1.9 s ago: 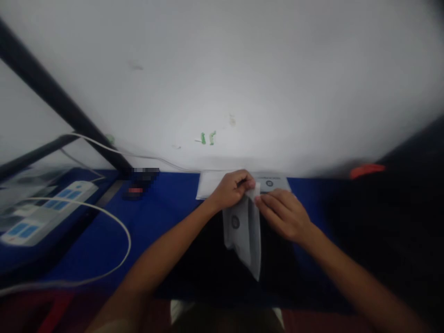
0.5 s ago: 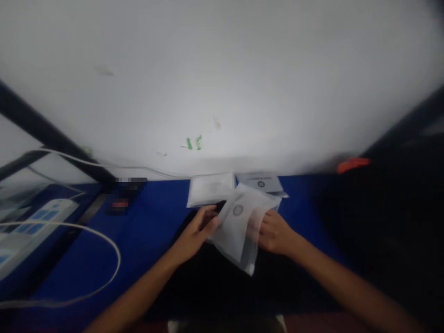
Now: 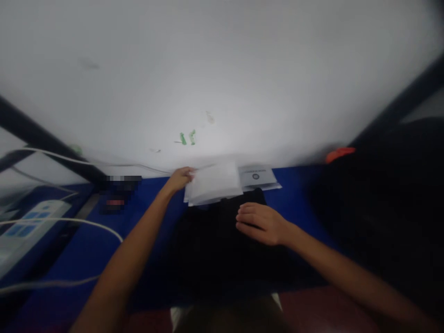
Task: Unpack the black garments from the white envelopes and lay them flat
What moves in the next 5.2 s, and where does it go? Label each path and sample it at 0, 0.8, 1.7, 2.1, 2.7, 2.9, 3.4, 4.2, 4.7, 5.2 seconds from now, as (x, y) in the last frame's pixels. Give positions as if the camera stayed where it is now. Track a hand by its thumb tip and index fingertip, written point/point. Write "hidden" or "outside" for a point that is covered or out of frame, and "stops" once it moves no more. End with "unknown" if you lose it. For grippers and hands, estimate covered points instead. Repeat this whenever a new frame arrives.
translucent white pouch with logo and black lettering: (258, 178) (258, 178) (258, 178) (258, 178) (258, 178) (258, 178) (255, 177) (232, 252) (226, 262) (208, 235)
left hand: (197, 168)/(196, 166) (200, 258)/(215, 216) (165, 229)/(167, 219) (212, 221)/(217, 221) (203, 229)/(203, 227) (197, 268)/(202, 263) (221, 246)/(227, 223) (223, 198)/(227, 196) (234, 209)/(230, 215) (211, 189)/(206, 197)
right hand: (243, 228)/(237, 229) (262, 225)/(243, 217) (281, 226)/(266, 225) (271, 222)/(269, 226) (255, 225)/(252, 215) (267, 244)/(262, 232) (266, 186)/(252, 177) (235, 251)/(230, 249) (240, 214)/(236, 214) (237, 273)/(233, 272)

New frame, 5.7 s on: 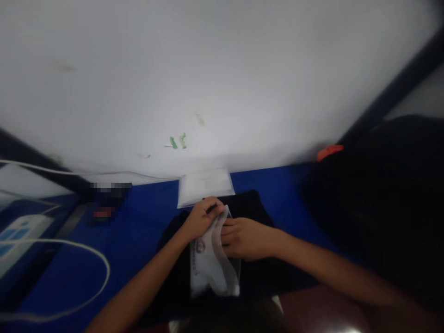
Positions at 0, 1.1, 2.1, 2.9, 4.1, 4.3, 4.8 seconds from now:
translucent white pouch with logo and black lettering: (214, 254) (207, 183) stops
left hand: (224, 206)/(222, 213) (203, 174)/(198, 166) (220, 242)/(226, 218) (207, 238)/(214, 227) (191, 289)/(193, 280) (181, 233)/(176, 223) (180, 217)/(179, 214)
right hand: (226, 253)/(223, 255) (250, 231)/(237, 229) (247, 230)/(244, 232) (266, 243)/(257, 231) (272, 282)/(266, 268) (257, 249)/(255, 244) (240, 219)/(247, 198)

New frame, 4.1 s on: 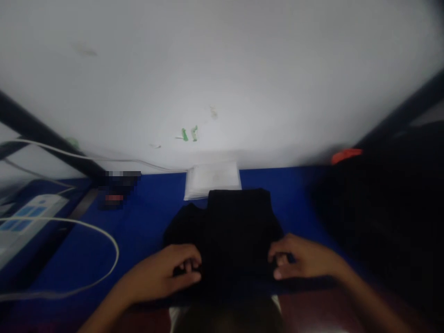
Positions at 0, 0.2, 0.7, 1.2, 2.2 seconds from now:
left hand: (197, 279)/(199, 271) (188, 224)/(183, 214) (188, 209)/(187, 205) (229, 233)/(230, 208) (225, 212)/(223, 192)
right hand: (277, 281)/(271, 267) (263, 247)/(261, 242) (246, 216)/(254, 196) (233, 249)/(238, 215) (240, 210)/(250, 190)

